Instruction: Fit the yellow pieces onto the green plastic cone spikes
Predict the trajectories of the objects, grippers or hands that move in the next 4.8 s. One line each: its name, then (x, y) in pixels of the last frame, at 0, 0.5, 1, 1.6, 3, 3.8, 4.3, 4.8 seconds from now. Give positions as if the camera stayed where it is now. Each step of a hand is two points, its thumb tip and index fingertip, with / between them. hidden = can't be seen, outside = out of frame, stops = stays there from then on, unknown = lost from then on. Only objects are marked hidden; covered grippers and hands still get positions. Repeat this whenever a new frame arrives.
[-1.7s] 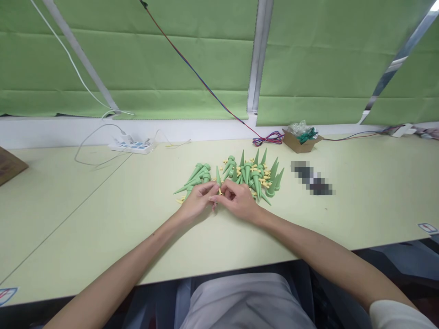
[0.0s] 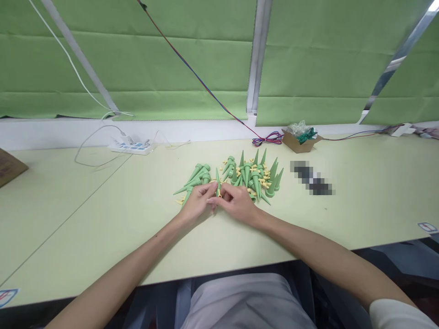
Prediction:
green plastic cone spike: (218, 185) (216, 192) (212, 204) stops
small yellow plastic valve: (220, 194) (222, 197) (220, 203) stops
left hand: (219, 182)/(218, 201) (222, 187)/(216, 199) (216, 197)/(214, 193) (212, 196)/(213, 194) (199, 179)/(199, 183) (202, 181)/(199, 178) stops
right hand: (207, 199)/(226, 201) (221, 183)/(230, 193) (225, 181)/(234, 192) (225, 182)/(235, 193) (225, 191)/(221, 189) (225, 192)/(224, 193) stops

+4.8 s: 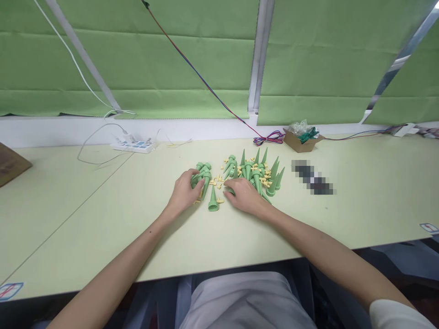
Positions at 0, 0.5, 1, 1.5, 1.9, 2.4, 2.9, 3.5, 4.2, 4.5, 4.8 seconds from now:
left hand: (204, 179)/(202, 175) (221, 187)/(224, 198) (220, 187)/(219, 199) (220, 187)/(218, 201) (221, 188)/(219, 201) (219, 186)/(215, 199) (218, 184)/(220, 197) (219, 180)/(228, 187) (220, 181)/(228, 187) (220, 182)/(223, 186) (219, 184)/(219, 188)
right hand: (226, 191)/(226, 193) (226, 192)/(225, 195) (226, 192)/(226, 195) (226, 192)/(226, 195) (226, 192)/(227, 195) (225, 192)/(226, 195) (225, 190)/(223, 189) (226, 187)/(222, 185) (227, 186)/(224, 185) (225, 187)/(222, 189) (222, 187)/(217, 190)

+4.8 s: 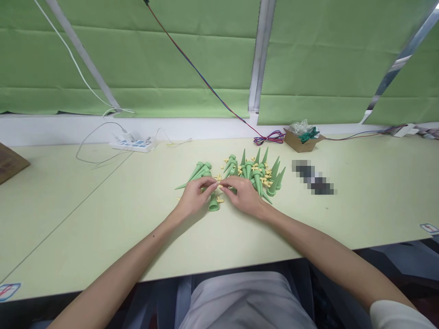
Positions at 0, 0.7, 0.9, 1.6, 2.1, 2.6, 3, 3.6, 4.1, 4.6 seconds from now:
green plastic cone spike: (213, 203) (213, 203) (214, 205) (214, 197) (212, 182) stops
small yellow plastic valve: (220, 200) (220, 200) (221, 199) (223, 197) (217, 184) stops
left hand: (220, 183)/(220, 187) (221, 191)/(215, 198) (224, 196)/(217, 201) (221, 193)/(221, 193) (217, 180)/(209, 164) (216, 176)/(220, 179) (217, 177)/(221, 180) (216, 176)/(220, 179) (217, 177)/(215, 183) (219, 179)/(217, 183)
right hand: (222, 187)/(217, 189) (228, 178)/(225, 182) (227, 179)/(225, 182) (227, 179)/(225, 182) (228, 179)/(224, 182) (227, 180)/(224, 182) (227, 179)/(224, 183) (227, 179)/(224, 183) (225, 182)/(222, 185) (224, 184)/(221, 188)

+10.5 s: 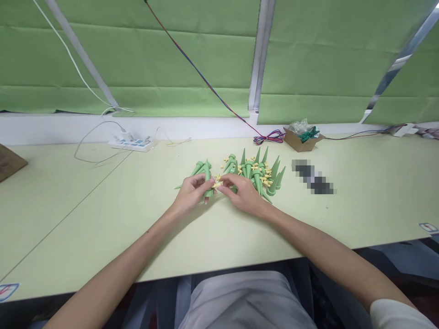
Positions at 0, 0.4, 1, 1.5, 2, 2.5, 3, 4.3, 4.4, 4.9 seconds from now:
right hand: (219, 187)/(219, 186) (219, 187)/(220, 194) (218, 189)/(217, 190) (218, 188)/(219, 193) (218, 190)/(220, 193) (219, 186)/(222, 195) (219, 189)/(222, 196) (218, 190)/(222, 197) (218, 190)/(221, 198) (217, 192)/(220, 195)

